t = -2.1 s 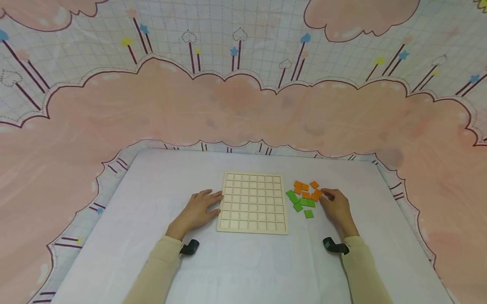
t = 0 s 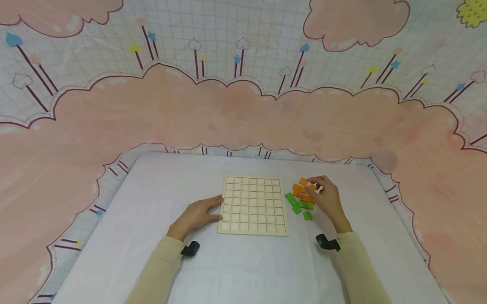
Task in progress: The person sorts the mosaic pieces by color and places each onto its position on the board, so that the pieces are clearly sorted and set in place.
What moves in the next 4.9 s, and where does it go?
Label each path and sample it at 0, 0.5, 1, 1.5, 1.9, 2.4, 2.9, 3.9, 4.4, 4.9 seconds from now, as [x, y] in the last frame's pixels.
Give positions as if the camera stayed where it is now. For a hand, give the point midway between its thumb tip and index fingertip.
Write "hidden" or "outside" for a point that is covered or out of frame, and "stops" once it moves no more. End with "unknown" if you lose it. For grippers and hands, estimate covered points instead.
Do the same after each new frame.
orange square mosaic tile: [303, 182] [300, 181] [289, 180] [273, 182] [264, 183] [256, 185] [247, 187] [233, 192] stops
right hand: [301, 184] [298, 183] [286, 181] [270, 184] [261, 184] [252, 186] [243, 188] [230, 191] stops

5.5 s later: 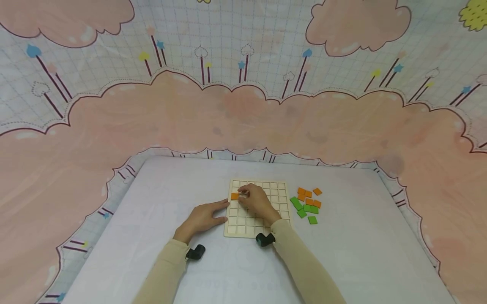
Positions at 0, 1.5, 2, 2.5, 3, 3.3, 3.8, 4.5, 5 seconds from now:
right hand: [233, 194] [257, 193] [276, 193] [289, 195] [300, 197] [307, 196] [314, 197] [318, 204] [315, 205]

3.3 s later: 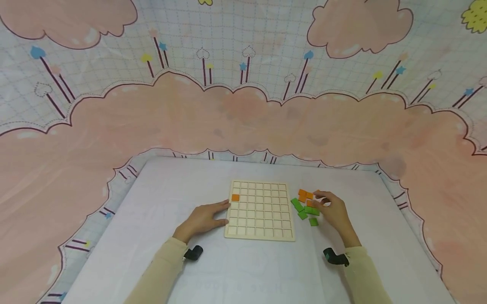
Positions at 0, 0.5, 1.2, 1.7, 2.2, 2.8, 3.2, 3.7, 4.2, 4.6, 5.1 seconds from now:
orange square mosaic tile: [318, 205] [318, 205] [318, 205] [318, 205] [318, 205] [316, 201] [309, 197] [299, 197] [286, 197] [278, 198] [268, 199]
right hand: [308, 197] [314, 199] [319, 206] [316, 207] [316, 208] [314, 202] [308, 200] [297, 198] [284, 199] [276, 200] [266, 200]

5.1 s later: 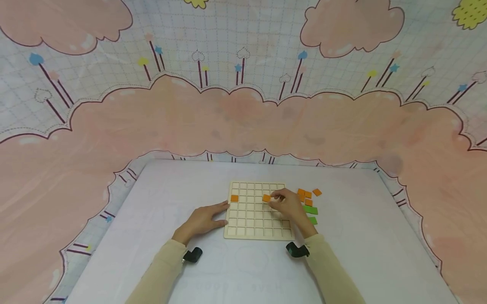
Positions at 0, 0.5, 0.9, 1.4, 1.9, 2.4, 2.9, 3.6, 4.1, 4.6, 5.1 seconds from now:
orange square mosaic tile: [266, 198] [256, 199] [249, 198] [245, 196] stops
right hand: [264, 200] [254, 200] [247, 199] [242, 197] [241, 198] [241, 199] [240, 199] [241, 198] [240, 198] [242, 195] [247, 192]

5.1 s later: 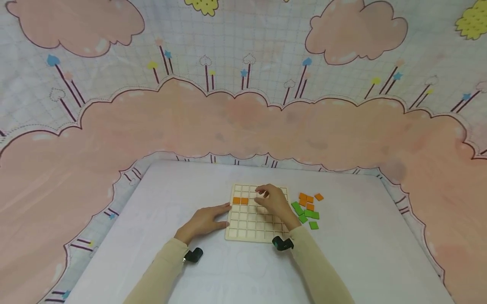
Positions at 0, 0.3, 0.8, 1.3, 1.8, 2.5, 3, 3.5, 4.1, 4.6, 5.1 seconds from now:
right hand: [250, 195] [258, 192] [270, 192] [283, 192] [297, 194] [308, 197] [311, 202] [309, 206] [310, 207] [312, 203] [309, 201]

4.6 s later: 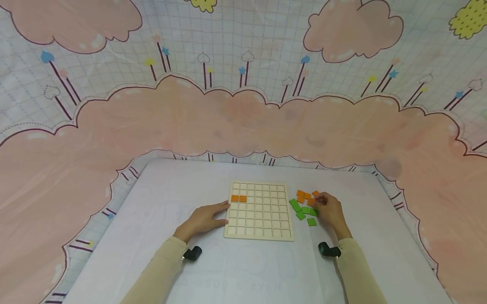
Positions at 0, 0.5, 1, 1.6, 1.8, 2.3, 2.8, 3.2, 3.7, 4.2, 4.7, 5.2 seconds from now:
orange square mosaic tile: [311, 202] [308, 197] [301, 196] [288, 196] [284, 195] [273, 194] [263, 194] [256, 196] [252, 197] stops
right hand: [309, 200] [306, 198] [299, 197] [285, 195] [282, 195] [270, 193] [260, 193] [253, 195] [248, 196] stops

